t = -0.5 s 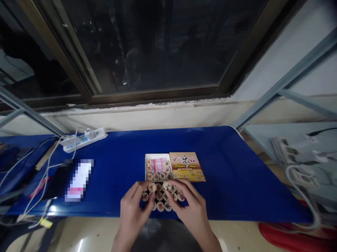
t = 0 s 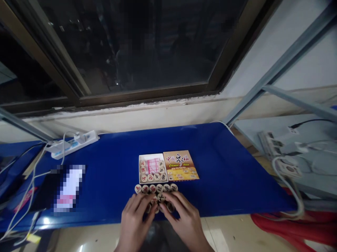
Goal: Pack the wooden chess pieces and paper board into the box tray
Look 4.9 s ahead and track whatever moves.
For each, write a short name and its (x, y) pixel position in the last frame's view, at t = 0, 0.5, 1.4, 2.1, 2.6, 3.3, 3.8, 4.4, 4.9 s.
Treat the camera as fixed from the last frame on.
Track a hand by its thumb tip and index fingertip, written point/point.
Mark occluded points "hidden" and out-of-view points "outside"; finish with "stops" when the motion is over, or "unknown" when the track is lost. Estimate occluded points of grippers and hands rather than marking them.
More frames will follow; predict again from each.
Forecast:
round wooden chess piece, red character: (142, 163) (142, 163) (147, 162) (123, 172) (127, 170) (152, 201) (144, 201) (146, 199) (146, 199)
round wooden chess piece, black character: (162, 163) (162, 163) (157, 161) (195, 167) (193, 165) (160, 205) (174, 201) (169, 197) (169, 197)
left hand: (154, 203)/(156, 195) (145, 191)/(146, 184) (146, 163)/(145, 162) (125, 173)/(122, 172) (130, 173)/(126, 168) (152, 206)/(153, 197) (142, 206)/(143, 196) (135, 183)/(136, 178) (144, 170)/(145, 166)
right hand: (164, 203)/(162, 196) (172, 176)/(170, 174) (156, 159)/(157, 160) (196, 170)/(196, 165) (193, 168)/(194, 163) (162, 209)/(160, 201) (176, 205)/(174, 193) (176, 189)/(172, 183) (161, 168)/(159, 168)

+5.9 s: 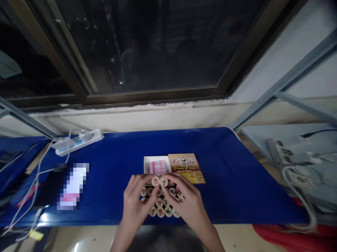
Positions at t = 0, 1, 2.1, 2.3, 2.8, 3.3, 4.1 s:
round wooden chess piece, red character: (155, 181) (143, 203) stops
round wooden chess piece, black character: (164, 181) (183, 203) stops
round wooden chess piece, red character: (156, 180) (156, 180) (156, 180) (155, 176) (154, 171) (157, 192) (160, 214)
round wooden chess piece, black character: (163, 180) (163, 180) (162, 180) (161, 177) (162, 172) (166, 194) (169, 217)
left hand: (156, 186)/(157, 179) (144, 208)/(143, 197) (153, 178)/(154, 178) (153, 176)/(154, 173) (155, 171)/(155, 168) (156, 199)/(157, 186) (160, 220)/(162, 209)
right hand: (168, 185)/(163, 177) (187, 211)/(186, 197) (162, 178)/(161, 177) (162, 176)/(161, 174) (164, 173)/(162, 173) (169, 200)/(165, 189) (175, 223)/(171, 209)

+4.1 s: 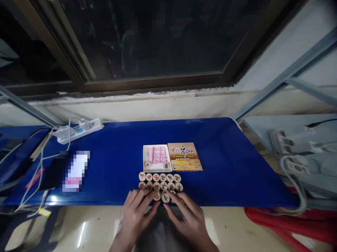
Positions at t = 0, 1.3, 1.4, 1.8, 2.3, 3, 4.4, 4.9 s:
round wooden chess piece, red character: (147, 165) (147, 164) (147, 163) (146, 161) (147, 164) (141, 158) (143, 160) (157, 180)
round wooden chess piece, black character: (166, 166) (167, 164) (167, 163) (165, 167) (166, 166) (166, 165) (168, 161) (166, 181)
left hand: (156, 201)/(159, 191) (148, 164)/(148, 160) (148, 165)/(147, 162) (146, 163)/(145, 159) (145, 166)/(145, 162) (141, 161)/(141, 157) (143, 164)/(142, 158) (157, 184)/(157, 177)
right hand: (171, 204)/(167, 191) (166, 161)/(166, 160) (167, 162)/(166, 162) (167, 164)/(168, 166) (169, 163)/(172, 164) (168, 165)/(169, 164) (168, 162)/(167, 160) (168, 185)/(165, 176)

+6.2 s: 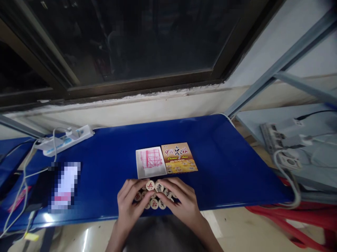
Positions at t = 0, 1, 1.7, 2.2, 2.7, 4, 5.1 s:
round wooden chess piece, red character: (150, 185) (147, 207) stops
round wooden chess piece, black character: (160, 186) (172, 205) stops
folded white paper board with red grid: (151, 158) (151, 158) (151, 158) (151, 158) (151, 158) (154, 173) (153, 178)
left hand: (151, 191)/(149, 183) (145, 213)/(146, 202) (138, 164)/(137, 156) (138, 164)/(136, 156) (135, 163)/(132, 154) (139, 181)/(145, 170) (138, 179)/(141, 188)
right hand: (161, 192)/(158, 182) (176, 211)/(172, 201) (184, 161)/(184, 153) (181, 161)/(181, 153) (172, 162)/(169, 159) (165, 184)/(157, 184) (164, 182)/(162, 176)

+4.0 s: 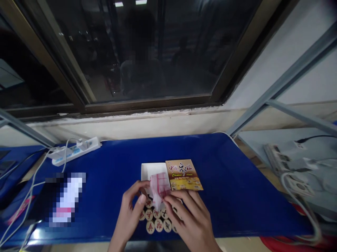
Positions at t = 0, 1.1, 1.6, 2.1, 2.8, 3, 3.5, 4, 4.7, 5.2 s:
folded white paper board with red grid: (160, 188) (158, 193) (159, 193) (158, 190) (160, 190) (158, 186) (161, 188) (164, 194) (155, 176) (155, 176)
left hand: (146, 195)/(151, 185) (144, 193)/(146, 204) (144, 188)/(150, 191) (141, 188)/(146, 187) (150, 188)/(146, 176) (149, 186)/(142, 171) (151, 187)/(152, 194) (142, 183)/(152, 185) (113, 218)/(118, 226) (127, 230)/(127, 237)
right hand: (171, 200)/(163, 200) (170, 198)/(168, 192) (174, 192)/(170, 188) (179, 193)/(172, 178) (172, 195)/(178, 175) (170, 194)/(171, 181) (172, 192)/(172, 198) (178, 188)/(169, 183) unknown

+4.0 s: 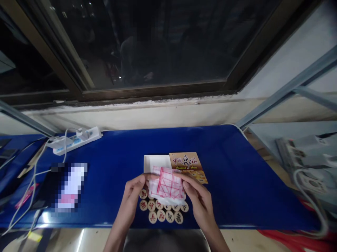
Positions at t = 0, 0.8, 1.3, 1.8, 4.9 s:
folded white paper board with red grid: (167, 186) (158, 169) stops
left hand: (145, 177)/(156, 178) (115, 210)/(121, 216) (130, 217)/(129, 222) unknown

